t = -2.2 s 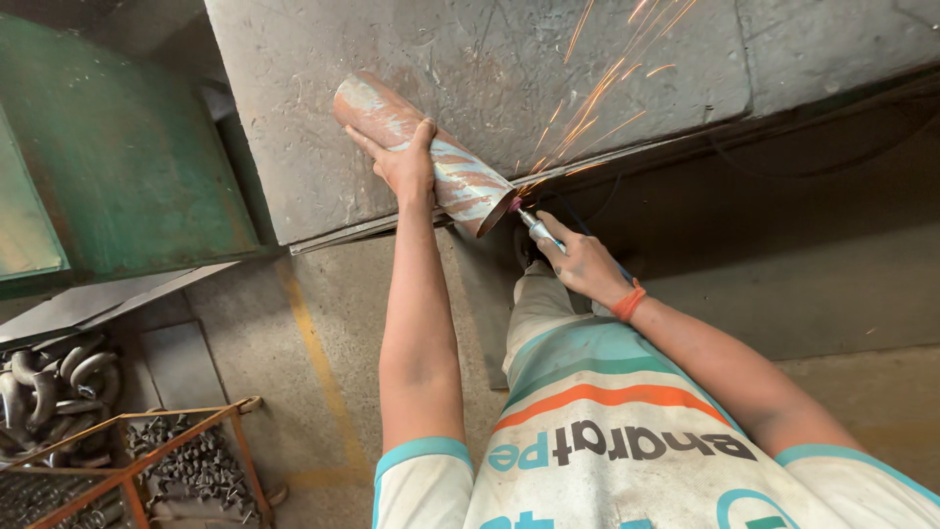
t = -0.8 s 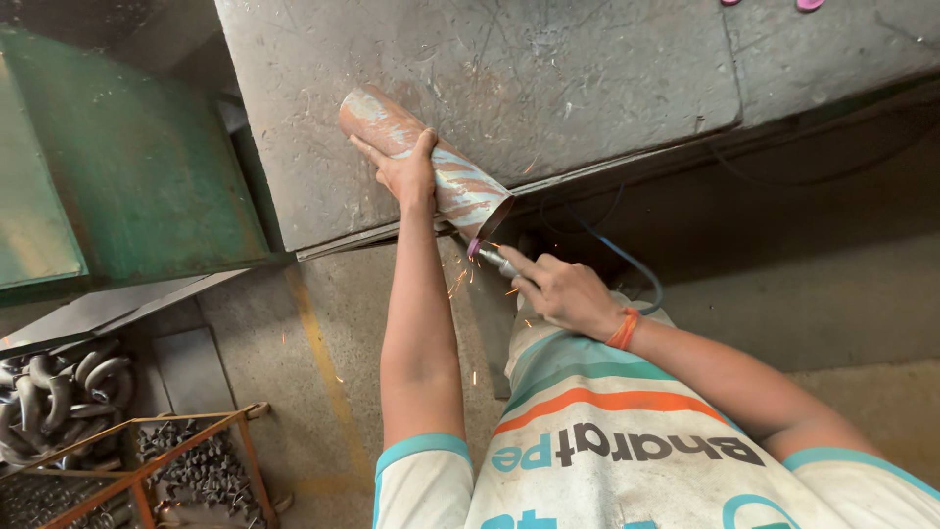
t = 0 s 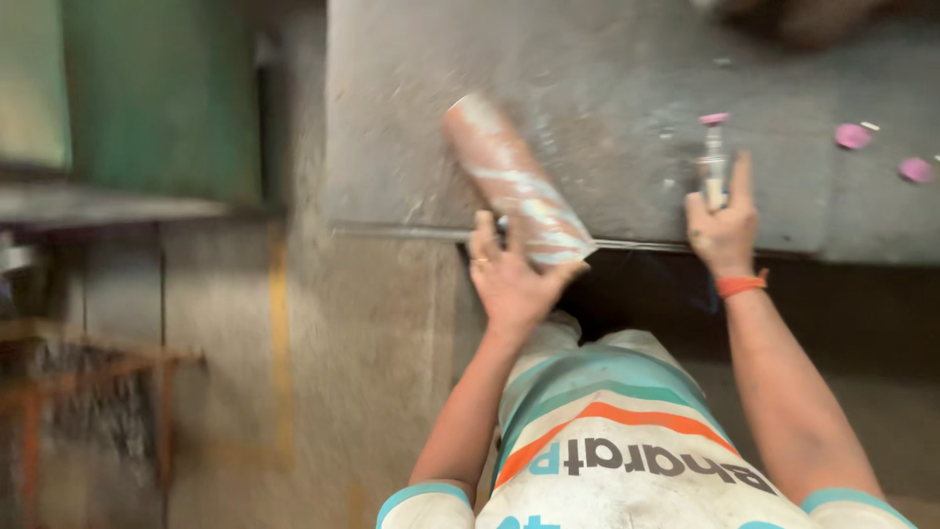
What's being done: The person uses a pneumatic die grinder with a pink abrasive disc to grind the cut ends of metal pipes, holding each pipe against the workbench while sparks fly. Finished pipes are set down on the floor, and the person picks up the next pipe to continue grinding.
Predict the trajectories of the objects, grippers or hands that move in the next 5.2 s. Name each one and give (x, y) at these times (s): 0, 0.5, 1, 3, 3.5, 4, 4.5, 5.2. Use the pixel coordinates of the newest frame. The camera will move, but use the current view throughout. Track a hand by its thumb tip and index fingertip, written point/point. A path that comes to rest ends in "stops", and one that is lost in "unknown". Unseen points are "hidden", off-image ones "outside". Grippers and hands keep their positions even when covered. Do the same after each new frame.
rusty metal pipe with pale streaks: (517, 182) (545, 194) (568, 357) (480, 430) stops
left hand: (577, 263)/(509, 205) (536, 320)/(494, 284) (557, 427)/(528, 410) (509, 431)/(499, 427) (526, 364)/(511, 349) (605, 193)/(610, 170) outside outside
right hand: (691, 187)/(748, 145) (691, 187)/(687, 202) (701, 199)/(707, 205) unknown

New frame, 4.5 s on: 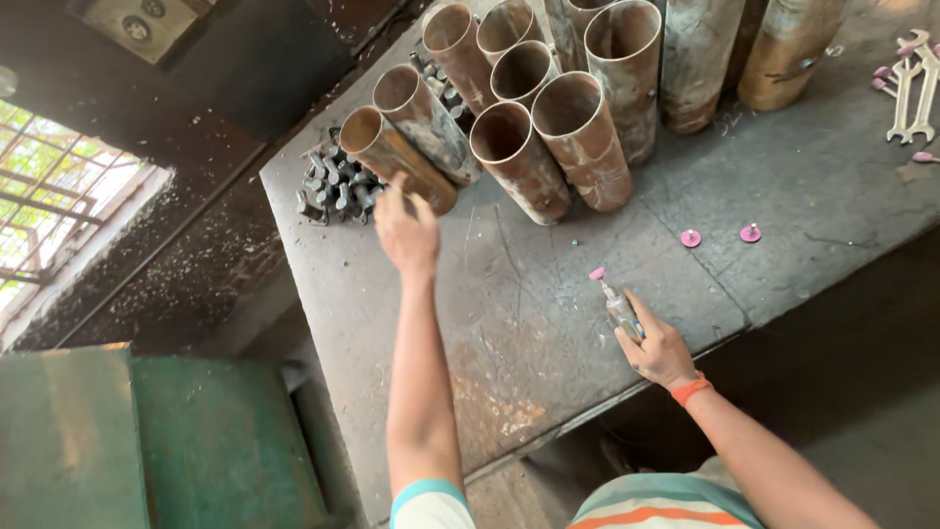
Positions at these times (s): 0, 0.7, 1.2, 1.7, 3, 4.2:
rusty metal pipe with a welded nut: (399, 160) (399, 160) (469, 255) (470, 340) (507, 398) (503, 402)
pneumatic die grinder with pink disc: (621, 312) (629, 308) (621, 303) (620, 308) (651, 449) (624, 442)
left hand: (417, 198)/(402, 174) (408, 186)/(361, 183) (486, 232)/(436, 216) (473, 316)/(427, 316) (506, 369)/(440, 403) (502, 375)/(440, 405)
right hand: (619, 330)/(631, 288) (624, 326)/(637, 289) (622, 330)/(636, 290) (619, 329)/(627, 289) (664, 468)/(640, 422) (635, 460)/(612, 423)

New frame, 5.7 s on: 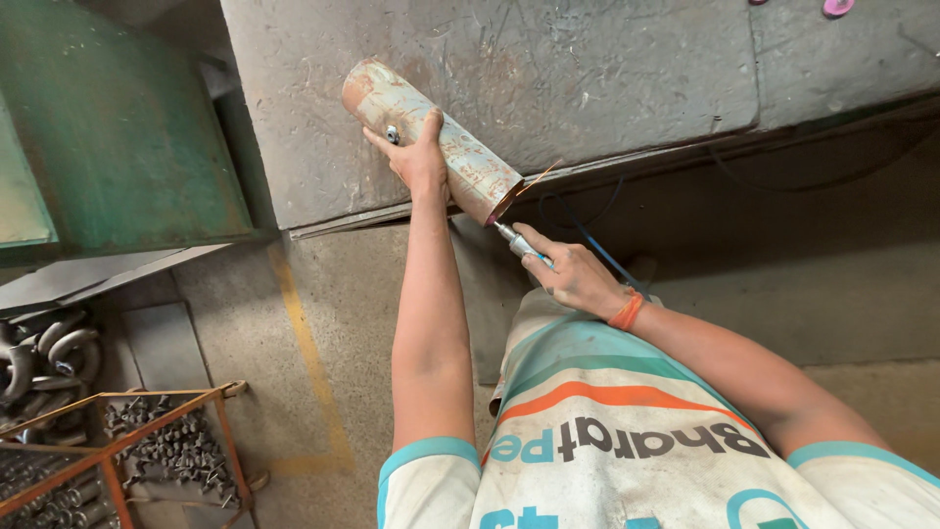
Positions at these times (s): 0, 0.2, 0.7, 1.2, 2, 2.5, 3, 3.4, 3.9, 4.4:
pneumatic die grinder with pink disc: (526, 248) (524, 246) (526, 246) (527, 247) (528, 243) (546, 223) (566, 224) (559, 216) (542, 233) (529, 244)
right hand: (526, 259)/(518, 222) (526, 258)/(518, 221) (528, 257)/(520, 220) (530, 259)/(522, 223) (531, 254)/(523, 216) (548, 235)/(543, 196) (565, 238)/(569, 200) (562, 230)/(562, 192) (545, 246)/(541, 204) (534, 259)/(527, 214)

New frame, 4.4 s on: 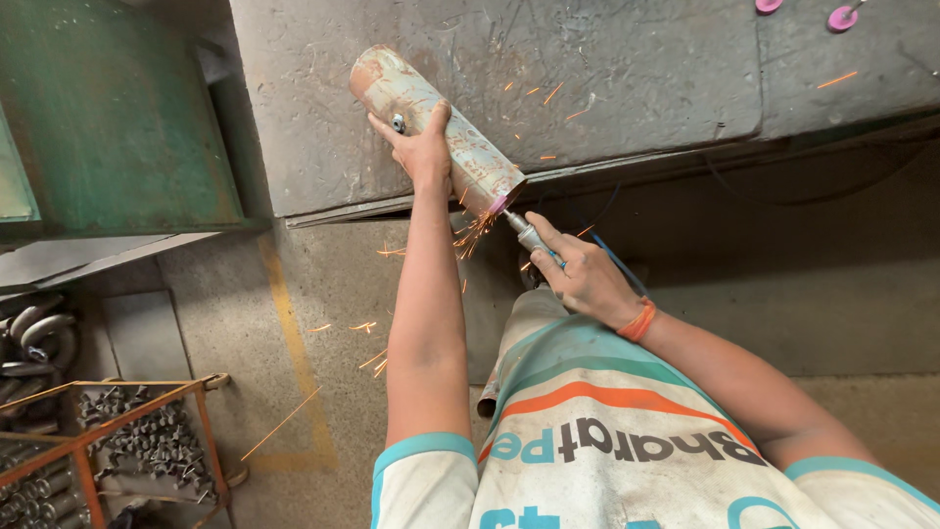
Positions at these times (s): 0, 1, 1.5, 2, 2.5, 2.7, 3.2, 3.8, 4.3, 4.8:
rusty metal pipe with a welded nut: (436, 131) (438, 135) (436, 136) (436, 135) (435, 133) (436, 134) (432, 118) (423, 99) (432, 124) (440, 132)
pneumatic die grinder with pink disc: (532, 240) (534, 244) (556, 221) (562, 210) (540, 228) (519, 253) (623, 195) (616, 219) (581, 238) (553, 228)
left hand: (447, 107)/(365, 116) (446, 108)/(367, 116) (444, 108)/(366, 117) (443, 107)/(365, 115) (443, 108)/(366, 116) (445, 107)/(365, 117) (454, 114)/(386, 61) (402, 65)/(351, 29) (444, 93)/(346, 82) (455, 106)/(355, 91)
right hand: (536, 255)/(531, 209) (536, 255)/(532, 222) (557, 231)/(557, 199) (565, 222)/(567, 187) (541, 246)/(538, 201) (530, 271)/(523, 225) (620, 214)/(636, 167) (616, 235)/(629, 194) (576, 258)/(584, 209) (555, 248)/(550, 208)

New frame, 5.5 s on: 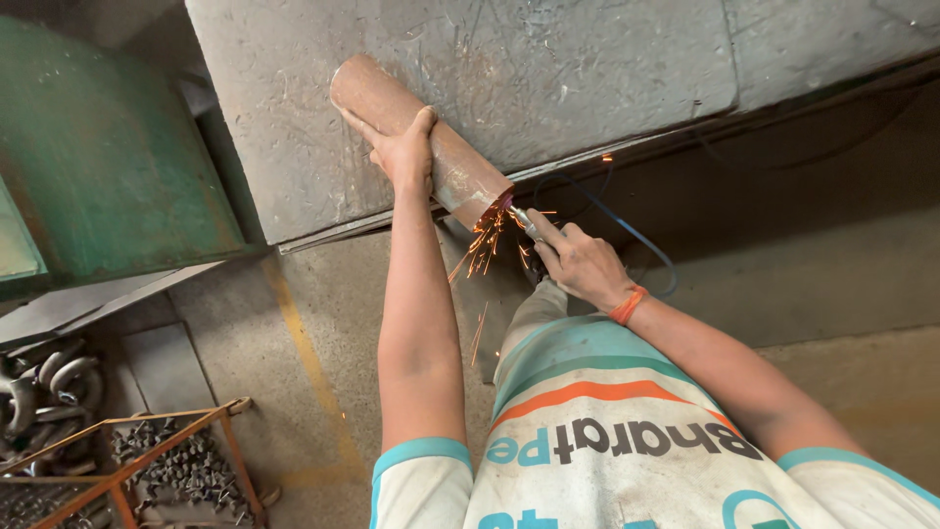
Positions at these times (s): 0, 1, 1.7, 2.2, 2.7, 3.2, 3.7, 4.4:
pneumatic die grinder with pink disc: (530, 226) (529, 234) (524, 246) (514, 258) (522, 250) (518, 253) (521, 249) (534, 230)
right hand: (540, 248)/(532, 210) (536, 250)/(530, 213) (529, 259)/(522, 222) (523, 268)/(515, 233) (528, 261)/(521, 226) (521, 264)/(512, 230) (524, 259)/(516, 223) (540, 243)/(534, 209)

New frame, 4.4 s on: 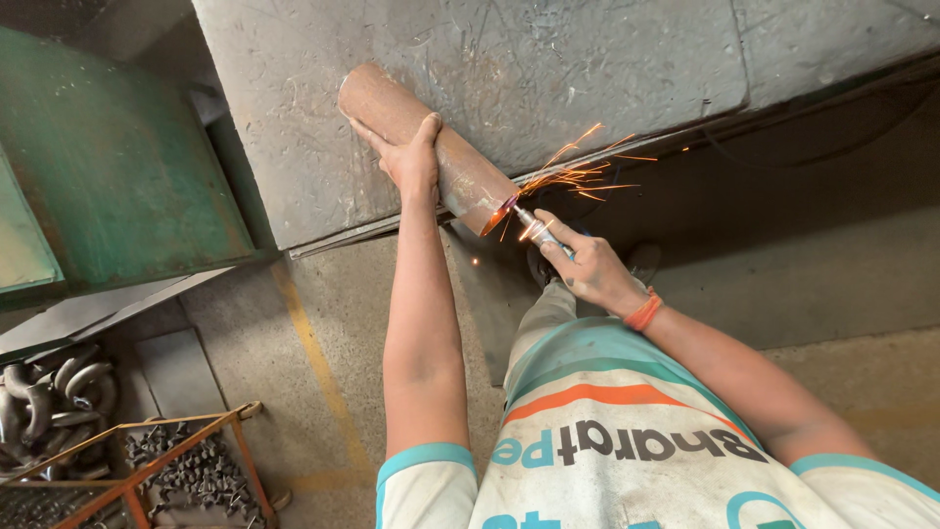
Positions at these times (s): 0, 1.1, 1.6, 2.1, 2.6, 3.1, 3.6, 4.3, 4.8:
rusty metal pipe with a welded nut: (429, 148) (436, 135) (441, 122) (437, 131) (433, 145) (426, 142) (429, 130) (413, 149) (406, 185)
pneumatic die grinder with pink disc: (540, 232) (555, 221) (537, 246) (541, 245) (560, 219) (545, 222) (516, 252) (607, 182) (546, 88)
left hand: (438, 122)/(344, 121) (447, 108)/(352, 109) (452, 92)/(350, 92) (447, 101)/(347, 102) (442, 118)/(348, 116) (437, 115)/(344, 115) (440, 103)/(341, 101) (421, 120)/(333, 137) (446, 262)/(397, 234)
right hand: (546, 246)/(540, 211) (560, 236)/(556, 194) (547, 264)/(534, 217) (548, 258)/(539, 222) (563, 229)/(563, 197) (549, 236)/(547, 196) (527, 270)/(515, 229) (604, 200)/(620, 158) (539, 98)/(535, 91)

